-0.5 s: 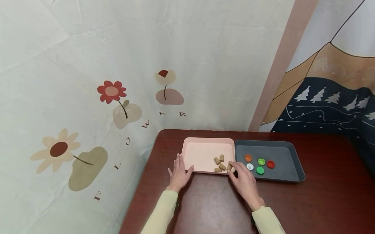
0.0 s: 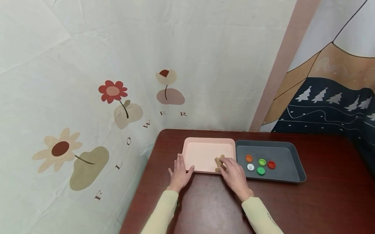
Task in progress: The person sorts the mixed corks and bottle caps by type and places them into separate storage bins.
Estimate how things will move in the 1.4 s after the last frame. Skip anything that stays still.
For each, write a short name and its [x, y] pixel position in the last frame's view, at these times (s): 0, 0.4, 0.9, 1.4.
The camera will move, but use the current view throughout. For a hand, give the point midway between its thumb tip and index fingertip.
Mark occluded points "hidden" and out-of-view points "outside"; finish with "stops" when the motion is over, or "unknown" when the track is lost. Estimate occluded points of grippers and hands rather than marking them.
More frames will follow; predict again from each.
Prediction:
right hand: [214, 165] [206, 162] [207, 160] unknown

